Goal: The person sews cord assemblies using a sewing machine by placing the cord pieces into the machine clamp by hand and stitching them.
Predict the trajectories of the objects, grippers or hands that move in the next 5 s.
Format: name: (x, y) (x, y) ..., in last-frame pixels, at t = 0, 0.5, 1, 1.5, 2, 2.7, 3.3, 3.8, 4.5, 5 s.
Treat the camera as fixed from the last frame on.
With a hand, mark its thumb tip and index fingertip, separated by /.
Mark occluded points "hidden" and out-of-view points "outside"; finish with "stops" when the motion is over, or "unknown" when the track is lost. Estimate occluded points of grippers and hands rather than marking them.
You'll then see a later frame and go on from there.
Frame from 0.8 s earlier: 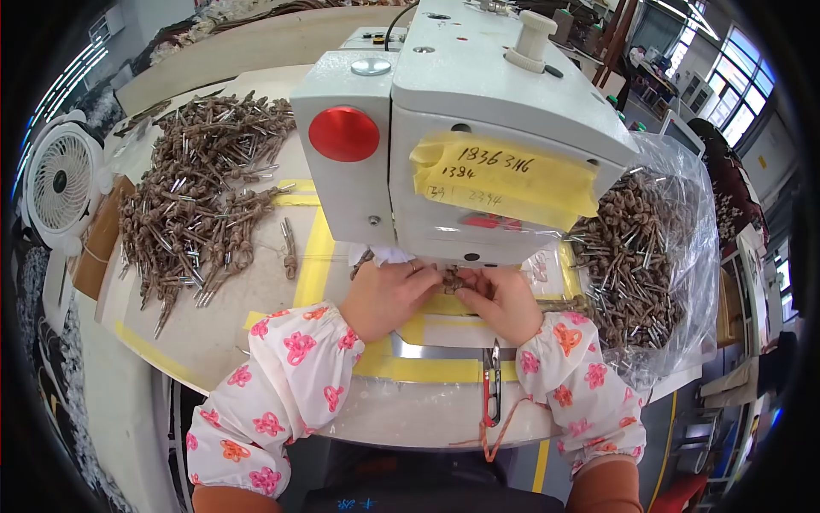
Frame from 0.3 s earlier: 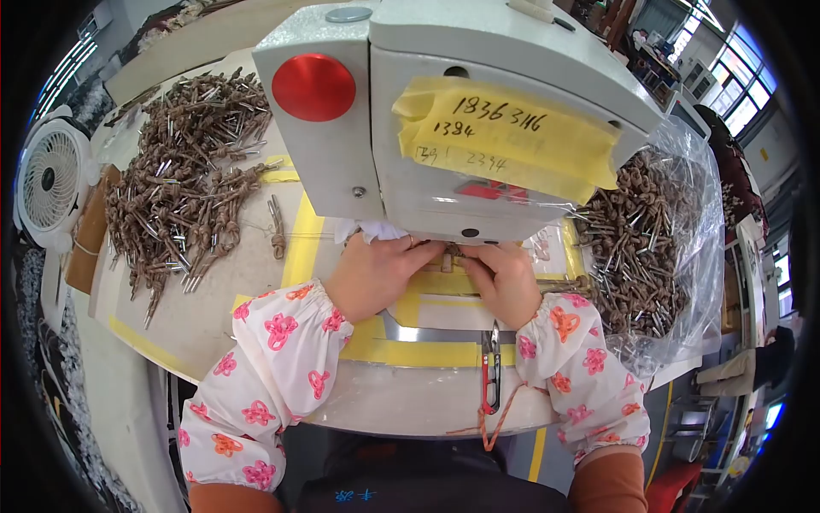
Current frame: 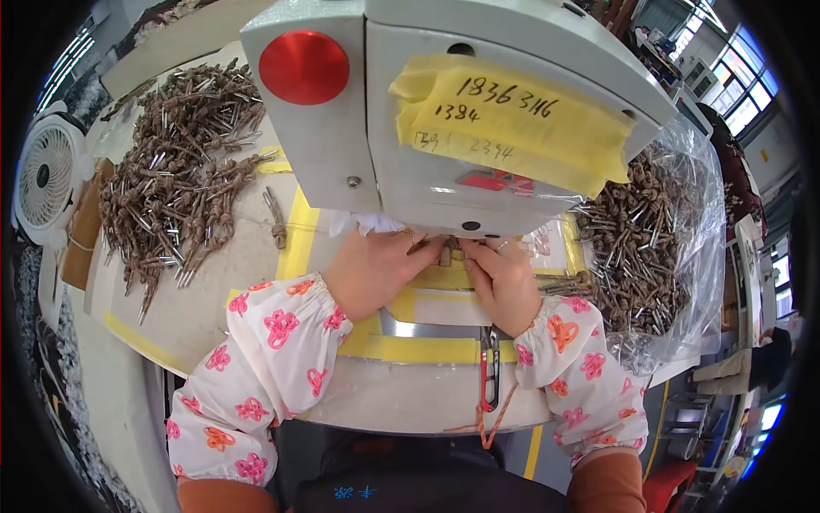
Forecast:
brown knotted cord with metal tips: (452, 244) (447, 241) (447, 243) (446, 238) (447, 239) (441, 235) (282, 206) stops
brown knotted cord with metal tips: (275, 219) (275, 219) (275, 219) (275, 219) (275, 219) (275, 219) (262, 195) (247, 209) stops
brown knotted cord with metal tips: hidden hidden hidden hidden hidden hidden hidden (567, 283) (448, 272) (447, 251)
left hand: (409, 259)/(430, 242) (403, 258)/(427, 241) (402, 260)/(428, 239) (395, 261)/(425, 238) (396, 262)/(427, 240) (399, 264)/(433, 241) (280, 235)/(301, 212) (403, 249)/(421, 230) (435, 281)/(438, 262) (424, 257)/(435, 245)
right hand: (471, 259)/(464, 243) (475, 269)/(462, 244) (475, 275)/(460, 246) (474, 271)/(462, 241) (476, 273)/(464, 242) (472, 265)/(465, 237) (558, 278)/(557, 275) (580, 285)/(575, 280) (451, 286)/(455, 268) (461, 259)/(463, 242)

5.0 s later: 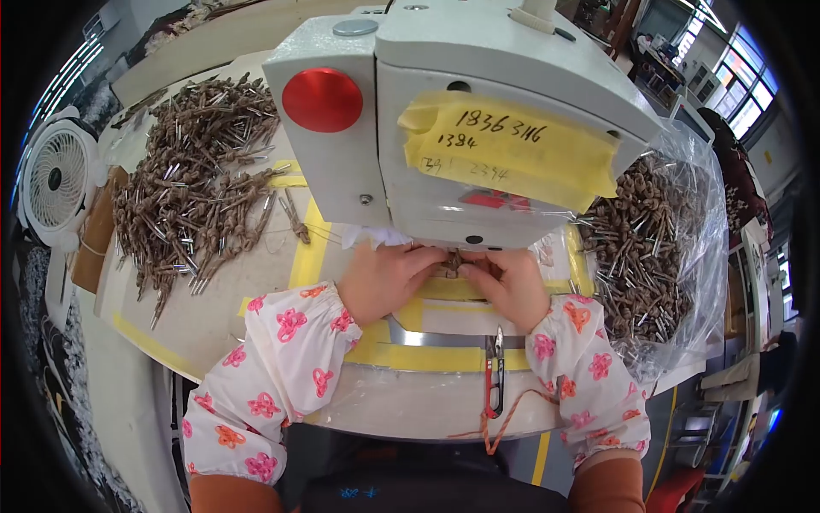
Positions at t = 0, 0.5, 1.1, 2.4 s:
left hand: (432, 269)/(442, 258) (424, 261)/(448, 243) (415, 263)/(436, 256) (413, 266)/(436, 255)
right hand: (467, 271)/(469, 254) (476, 261)/(470, 250) (485, 276)/(473, 253) (483, 271)/(477, 244)

